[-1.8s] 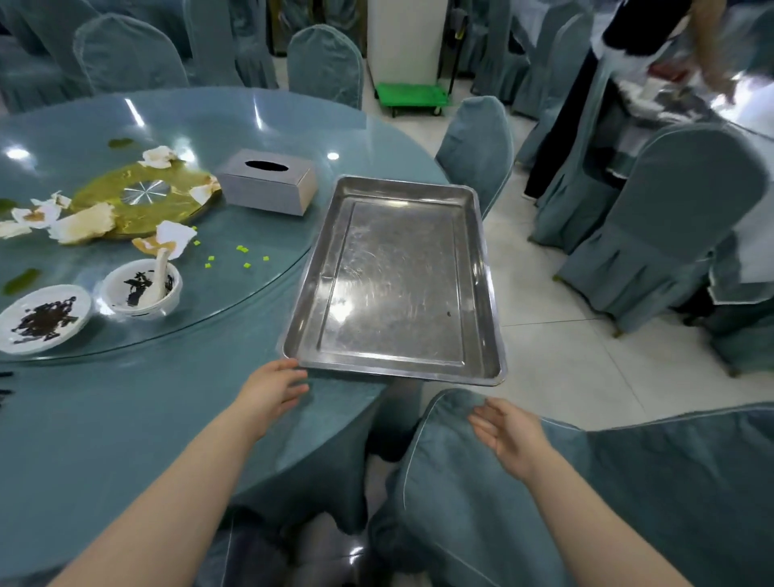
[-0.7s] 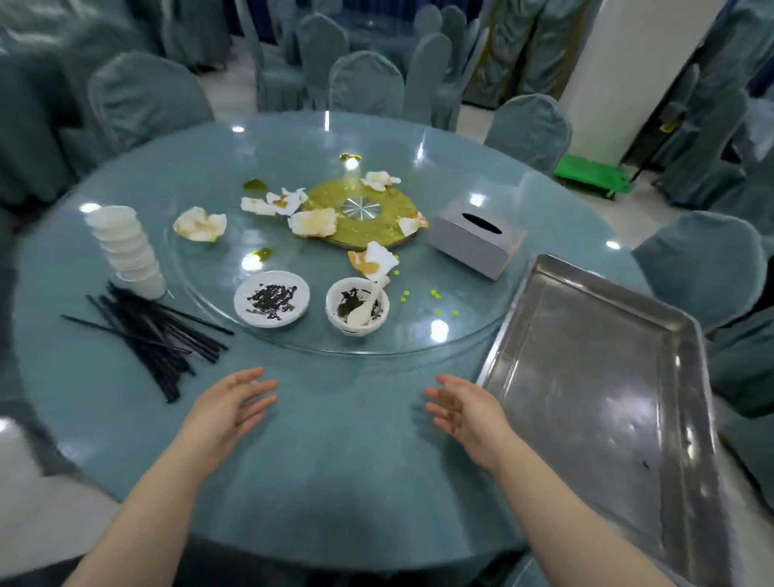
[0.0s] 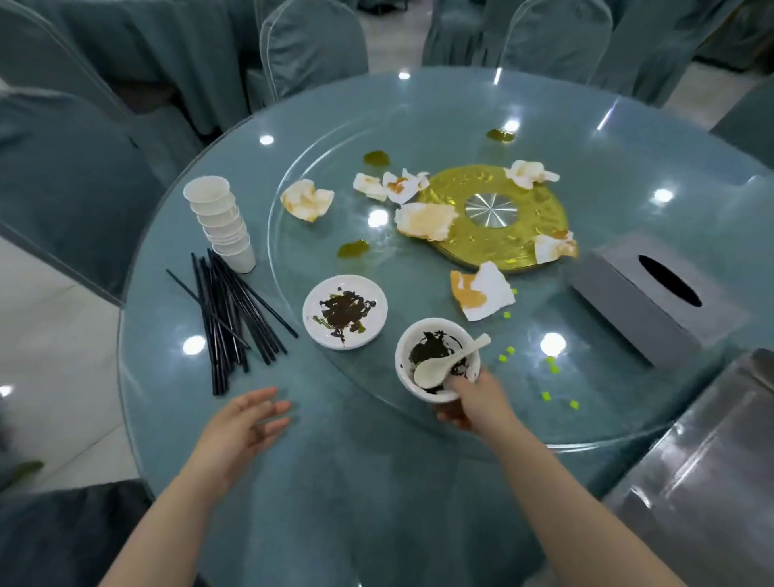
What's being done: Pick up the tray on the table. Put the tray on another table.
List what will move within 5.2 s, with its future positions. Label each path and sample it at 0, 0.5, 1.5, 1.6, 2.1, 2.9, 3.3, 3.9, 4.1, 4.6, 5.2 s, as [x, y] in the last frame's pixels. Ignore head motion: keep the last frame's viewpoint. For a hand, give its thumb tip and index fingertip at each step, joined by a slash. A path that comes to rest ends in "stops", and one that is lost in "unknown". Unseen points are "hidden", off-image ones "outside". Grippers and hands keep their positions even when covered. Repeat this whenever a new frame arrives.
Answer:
white bowl with dark scraps: [437, 359] [500, 438] [720, 571] [718, 555] [710, 529] stops
white soup spoon: [447, 362] [515, 443] [723, 583] [721, 566] [709, 537] outside outside outside stops
small white plate with dark scraps: [345, 311] [345, 311] [345, 311] [345, 311] [345, 311] [345, 311] [345, 311] [345, 311] [345, 311] [529, 393] outside
left hand: [271, 406]/[277, 394] [287, 408]/[297, 397] [456, 420]/[470, 406] [472, 427]/[484, 408] [510, 465]/[514, 402] [557, 467]/[565, 421] [535, 449]/[542, 424] [406, 398]/[410, 371] [399, 415]/[398, 370] [435, 429]/[449, 390] [497, 469]/[518, 424]
right hand: [449, 384]/[442, 378] [513, 471]/[502, 464] outside [703, 578]/[695, 575] [755, 566]/outside outside outside [600, 467]/[609, 437] [545, 432]/[563, 413] [562, 420]/[559, 422] outside

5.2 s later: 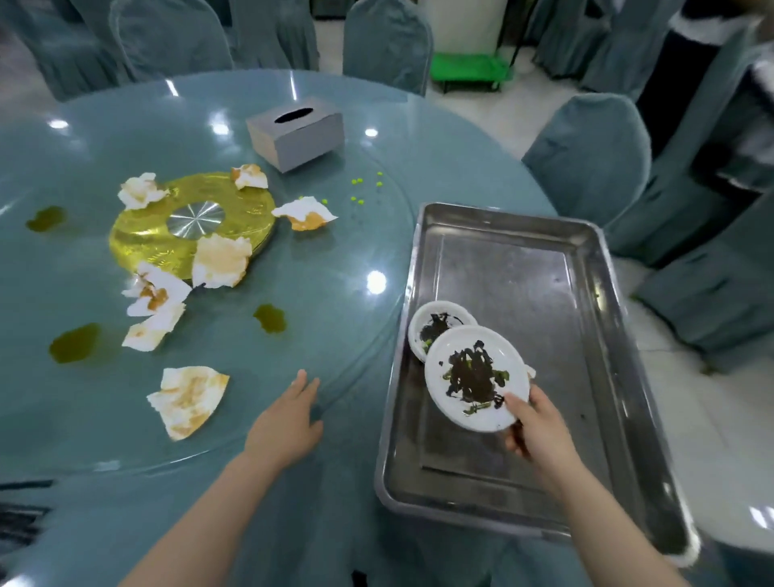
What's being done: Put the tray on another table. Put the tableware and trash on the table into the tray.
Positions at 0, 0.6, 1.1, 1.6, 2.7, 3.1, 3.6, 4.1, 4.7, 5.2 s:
small white plate with dark scraps: [476, 378] [504, 432] [501, 422] stops
bunch of black chopsticks: [22, 520] [22, 520] [22, 520] [22, 520] outside outside outside outside outside outside
left hand: [321, 417]/[317, 371] [350, 383]/[348, 348] [292, 380]/[295, 348] [113, 492]/[102, 464] outside outside outside outside outside outside
right hand: [507, 396]/[501, 388] [538, 449]/[533, 453] [487, 395]/[479, 384] [316, 375]/[309, 369] [74, 427]/[56, 422] [34, 389]/[17, 382] outside outside outside outside

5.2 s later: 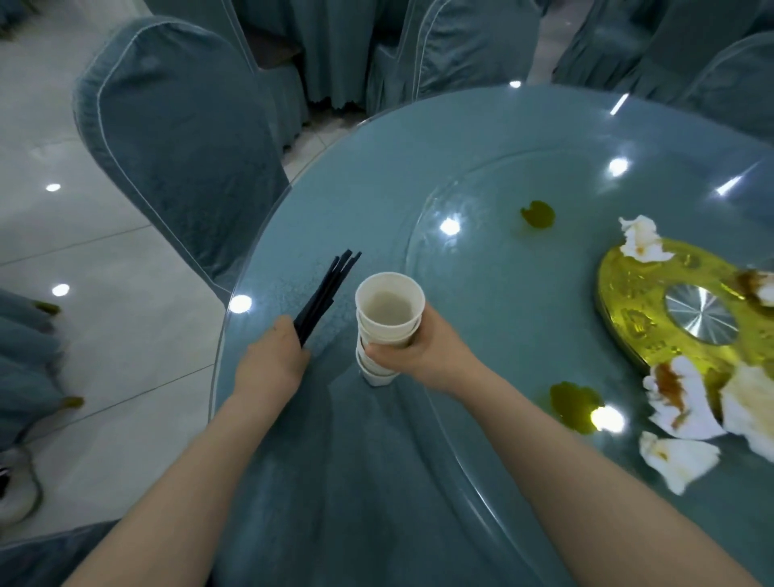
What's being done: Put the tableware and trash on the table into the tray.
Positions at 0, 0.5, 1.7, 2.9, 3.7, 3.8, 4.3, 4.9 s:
bunch of black chopsticks: [300, 329] [385, 339] outside outside outside stops
stack of white cups: [386, 329] [625, 405] outside outside outside stops
left hand: [297, 343]/[288, 342] [383, 360]/[387, 325] outside outside outside outside outside [677, 579]/[670, 512]
right hand: [364, 348]/[374, 300] [618, 446]/[632, 381] outside outside outside outside outside outside

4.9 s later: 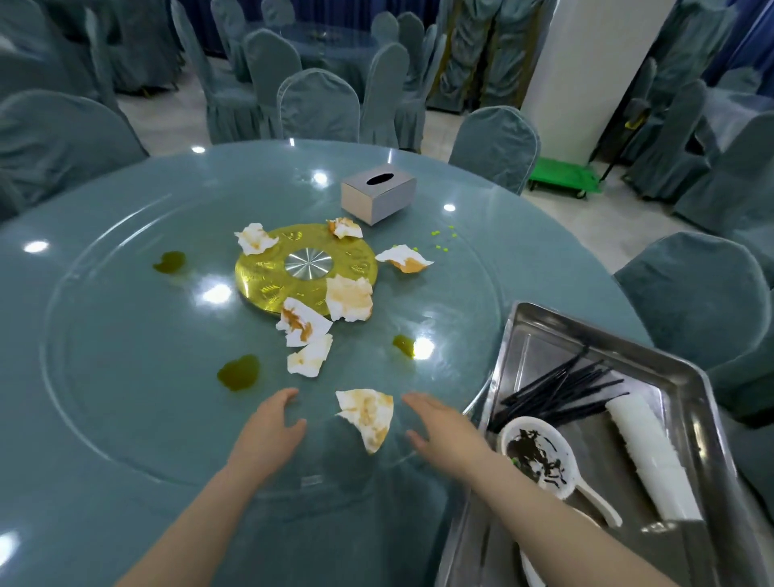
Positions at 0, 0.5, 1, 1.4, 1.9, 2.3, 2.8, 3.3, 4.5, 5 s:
yellow-stained napkin: [366, 415] [355, 410] [268, 354] [243, 344] [277, 311] [335, 328] [339, 295] [346, 286] [356, 398] [348, 403]
small lightly stained napkin: [310, 356] [310, 356] [268, 364] [249, 352] [284, 314] [341, 332] [346, 298] [353, 288] [363, 403] [356, 409]
napkin with red-brown stain: [301, 322] [301, 322] [275, 314] [246, 323] [284, 311] [344, 320] [347, 299] [354, 289] [363, 403] [356, 409]
tan soaked napkin: [350, 298] [350, 298] [350, 298] [350, 298] [285, 313] [343, 333] [349, 300] [356, 290] [366, 405] [358, 412]
napkin with orange patch: [404, 258] [404, 258] [404, 258] [404, 258] [404, 258] [371, 333] [355, 304] [363, 292] [372, 409] [365, 417]
small brown-stained napkin: [345, 228] [345, 228] [345, 228] [345, 228] [345, 228] [345, 228] [345, 228] [366, 281] [356, 397] [348, 403]
left hand: [302, 419]/[292, 388] [271, 441]/[181, 423] [207, 435]/[132, 392] [192, 400]/[127, 385] [215, 397]/[170, 377] [251, 390]/[212, 367] [269, 393]/[224, 369] [239, 384]/[198, 359] [250, 394]/[204, 365] [256, 387]/[211, 367]
right hand: [407, 428]/[401, 390] [347, 419]/[333, 411] [257, 356]/[258, 318] [249, 337]/[239, 330] [286, 313]/[282, 307] [332, 344]/[341, 331] [341, 311]/[340, 287] [334, 298]/[340, 283] [359, 399]/[350, 392] [333, 402]/[332, 383]

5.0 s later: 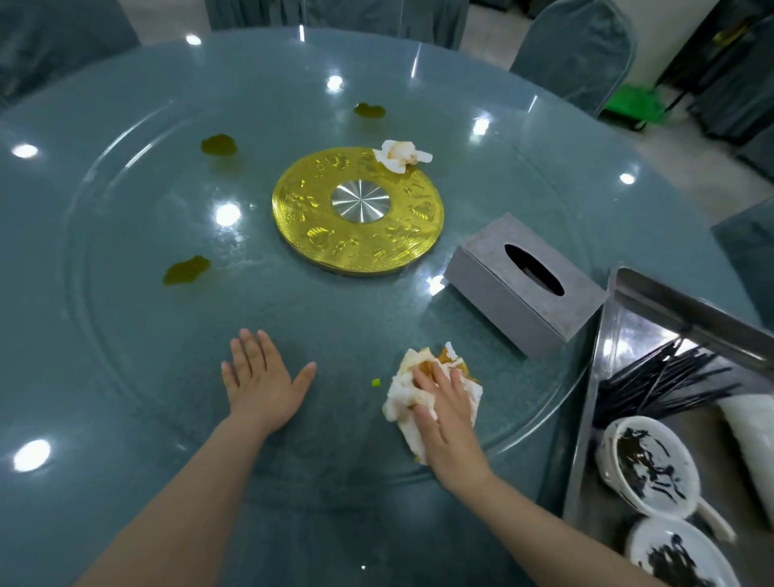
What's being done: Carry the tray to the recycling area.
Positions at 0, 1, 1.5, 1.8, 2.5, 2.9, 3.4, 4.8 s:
gray tissue box: [525, 283] [525, 283] [525, 283] [525, 283] [525, 283] [525, 283] [309, 353] [175, 252]
yellow-stained napkin: [429, 393] [359, 357] [383, 327] [443, 339] [520, 357] [482, 332] [473, 292] [408, 278]
small lightly stained napkin: [429, 393] [359, 356] [383, 327] [444, 340] [521, 358] [483, 333] [474, 292] [408, 277]
napkin with red-brown stain: [429, 393] [359, 356] [383, 327] [444, 340] [521, 358] [483, 333] [474, 292] [408, 277]
tan soaked napkin: [429, 393] [357, 355] [381, 328] [447, 344] [527, 363] [489, 337] [477, 291] [410, 274]
napkin with orange patch: [429, 393] [355, 353] [380, 329] [452, 351] [538, 373] [498, 345] [483, 290] [413, 270]
small brown-stained napkin: [429, 393] [350, 348] [377, 332] [465, 372] [578, 409] [527, 369] [501, 285] [419, 261]
crumpled white napkin: [400, 155] [400, 155] [400, 155] [400, 155] [400, 155] [400, 155] [400, 155] [415, 265]
left hand: [312, 361]/[256, 332] [271, 348]/[229, 316] [280, 378]/[244, 345] [321, 427]/[281, 380] [260, 380]/[229, 351] [329, 342]/[295, 291] [382, 320]/[317, 248] [255, 322]/[223, 244]
right hand: [416, 395]/[409, 367] [374, 375]/[354, 351] [383, 324]/[376, 304] [440, 334]/[437, 313] [517, 351]/[519, 333] [478, 325]/[483, 311] [471, 282]/[474, 271] [417, 299]/[411, 285]

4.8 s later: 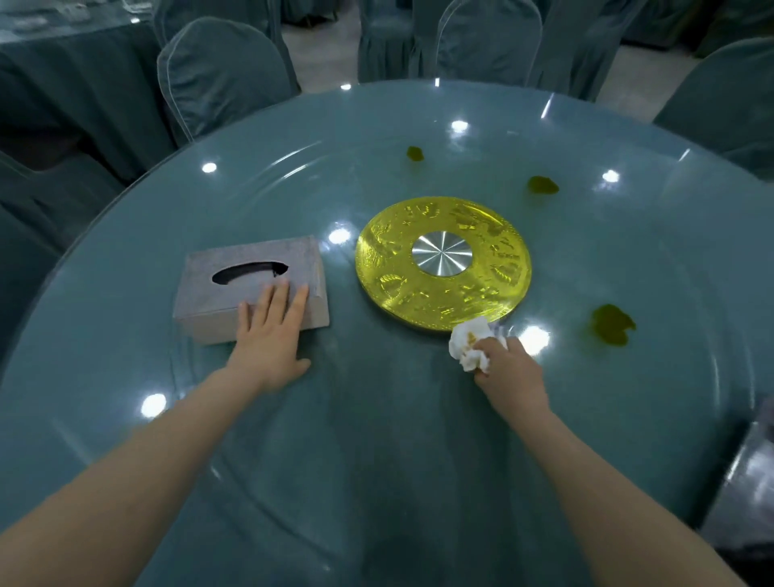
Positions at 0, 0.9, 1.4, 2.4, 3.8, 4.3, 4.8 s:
glass turntable with gold center: [441, 253] [451, 281] [481, 295] [460, 269] [450, 272] stops
gray tissue box: [252, 288] [269, 233] [269, 233] [269, 233] [269, 233] [269, 233] [317, 371]
yellow-stained napkin: [475, 344] outside outside outside stops
small lightly stained napkin: [475, 344] outside outside hidden hidden hidden hidden
napkin with red-brown stain: [475, 344] outside outside hidden hidden hidden hidden
tan soaked napkin: [475, 344] outside outside hidden hidden hidden hidden
napkin with orange patch: [475, 344] outside outside hidden hidden hidden hidden
small brown-stained napkin: [475, 344] outside outside hidden hidden hidden hidden
crumpled white napkin: [475, 341] outside outside outside stops
left hand: [312, 359]/[299, 282] [454, 568]/[451, 460] outside/[508, 499] [406, 521]/[388, 437] [402, 478]/[405, 426] [388, 485]/[391, 430] [329, 416]/[272, 351]
right hand: [480, 370]/[477, 352] outside outside [589, 528]/[590, 485] [508, 542]/[519, 478] [542, 549]/[565, 492] [532, 526]/[545, 475]

